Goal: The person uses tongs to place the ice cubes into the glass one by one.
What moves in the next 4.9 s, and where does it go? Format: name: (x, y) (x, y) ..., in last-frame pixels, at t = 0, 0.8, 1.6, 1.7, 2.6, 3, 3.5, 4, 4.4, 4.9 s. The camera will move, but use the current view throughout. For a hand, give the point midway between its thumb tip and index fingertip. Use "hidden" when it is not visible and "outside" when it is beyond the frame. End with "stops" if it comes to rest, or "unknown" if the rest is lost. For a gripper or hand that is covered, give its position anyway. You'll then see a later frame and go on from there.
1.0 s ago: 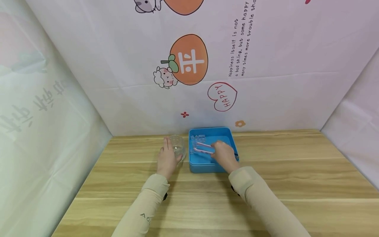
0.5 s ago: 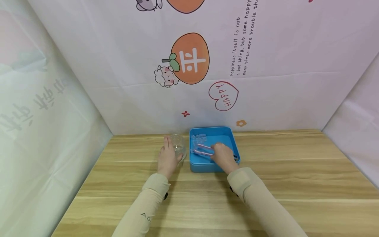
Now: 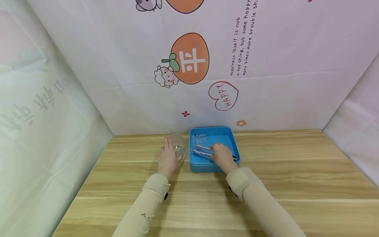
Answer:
pink tongs: (207, 152) (208, 152) (212, 150) (213, 148) (212, 140) (202, 139) (194, 143) (193, 145) (194, 144) (199, 140)
clear ice cube: (197, 149) (198, 150) (202, 147) (202, 145) (200, 136) (190, 135) (180, 140) hidden hidden hidden
right hand: (213, 153) (216, 153) (220, 151) (221, 150) (220, 143) (211, 142) (202, 146) (202, 147) (202, 146) (206, 142)

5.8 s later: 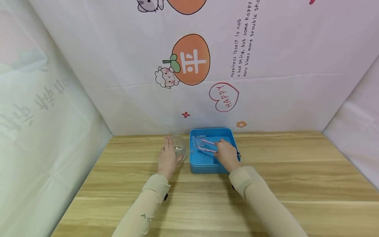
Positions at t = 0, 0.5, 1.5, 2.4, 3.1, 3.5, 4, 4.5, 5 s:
pink tongs: (210, 147) (211, 148) (212, 150) (214, 144) (200, 140) (194, 144) (193, 145) (194, 145) (197, 142)
clear ice cube: (200, 144) (200, 144) (203, 147) (203, 141) (189, 135) (181, 140) (180, 142) hidden hidden
right hand: (218, 150) (218, 150) (220, 151) (221, 147) (209, 142) (202, 146) (202, 148) (202, 148) (205, 145)

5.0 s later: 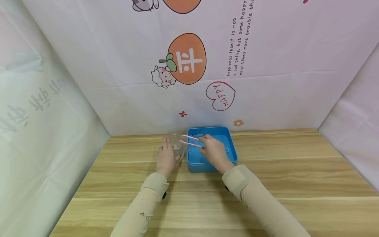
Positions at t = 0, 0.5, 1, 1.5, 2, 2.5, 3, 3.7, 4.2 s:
pink tongs: (194, 142) (201, 142) (204, 149) (201, 151) (200, 152) (203, 152) (207, 147) (204, 139) (193, 141)
clear ice cube: hidden hidden hidden (191, 150) (191, 151) (193, 150) (197, 144) (192, 135) (181, 138)
right hand: (202, 144) (208, 145) (211, 151) (208, 153) (208, 153) (210, 153) (215, 149) (211, 142) (201, 145)

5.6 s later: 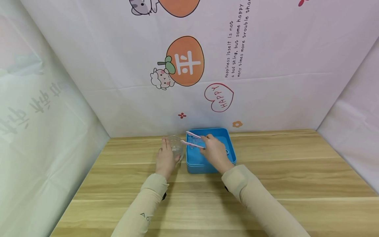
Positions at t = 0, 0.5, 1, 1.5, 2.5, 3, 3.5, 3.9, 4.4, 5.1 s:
pink tongs: (196, 140) (202, 143) (201, 149) (200, 150) (199, 150) (199, 150) (198, 150) (199, 150) (201, 146) (203, 146)
right hand: (204, 144) (209, 146) (208, 151) (207, 152) (205, 152) (206, 152) (205, 151) (205, 152) (208, 149) (210, 148)

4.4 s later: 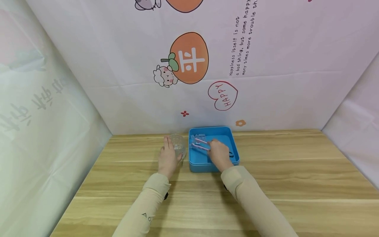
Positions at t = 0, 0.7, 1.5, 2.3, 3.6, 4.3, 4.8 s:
pink tongs: (204, 145) (206, 145) (205, 147) (207, 147) (206, 138) (192, 143) (192, 145)
clear ice cube: hidden (197, 143) (196, 144) (198, 144) (194, 134) (180, 140) (180, 142)
right hand: (211, 148) (213, 147) (212, 149) (215, 149) (215, 142) (201, 146) (201, 148)

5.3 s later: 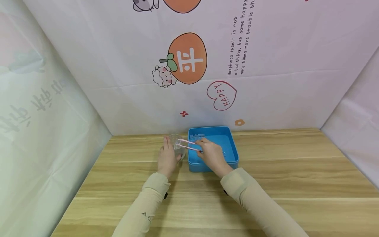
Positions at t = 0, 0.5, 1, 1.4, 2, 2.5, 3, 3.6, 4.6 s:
pink tongs: (191, 145) (192, 143) (200, 138) (203, 141) (202, 147) (201, 146) (201, 147) (205, 148) (210, 142)
clear ice cube: hidden hidden hidden hidden hidden (192, 144) (192, 145) (196, 145) (199, 137)
right hand: (199, 148) (200, 146) (207, 141) (210, 144) (209, 149) (208, 149) (208, 148) (212, 149) (218, 145)

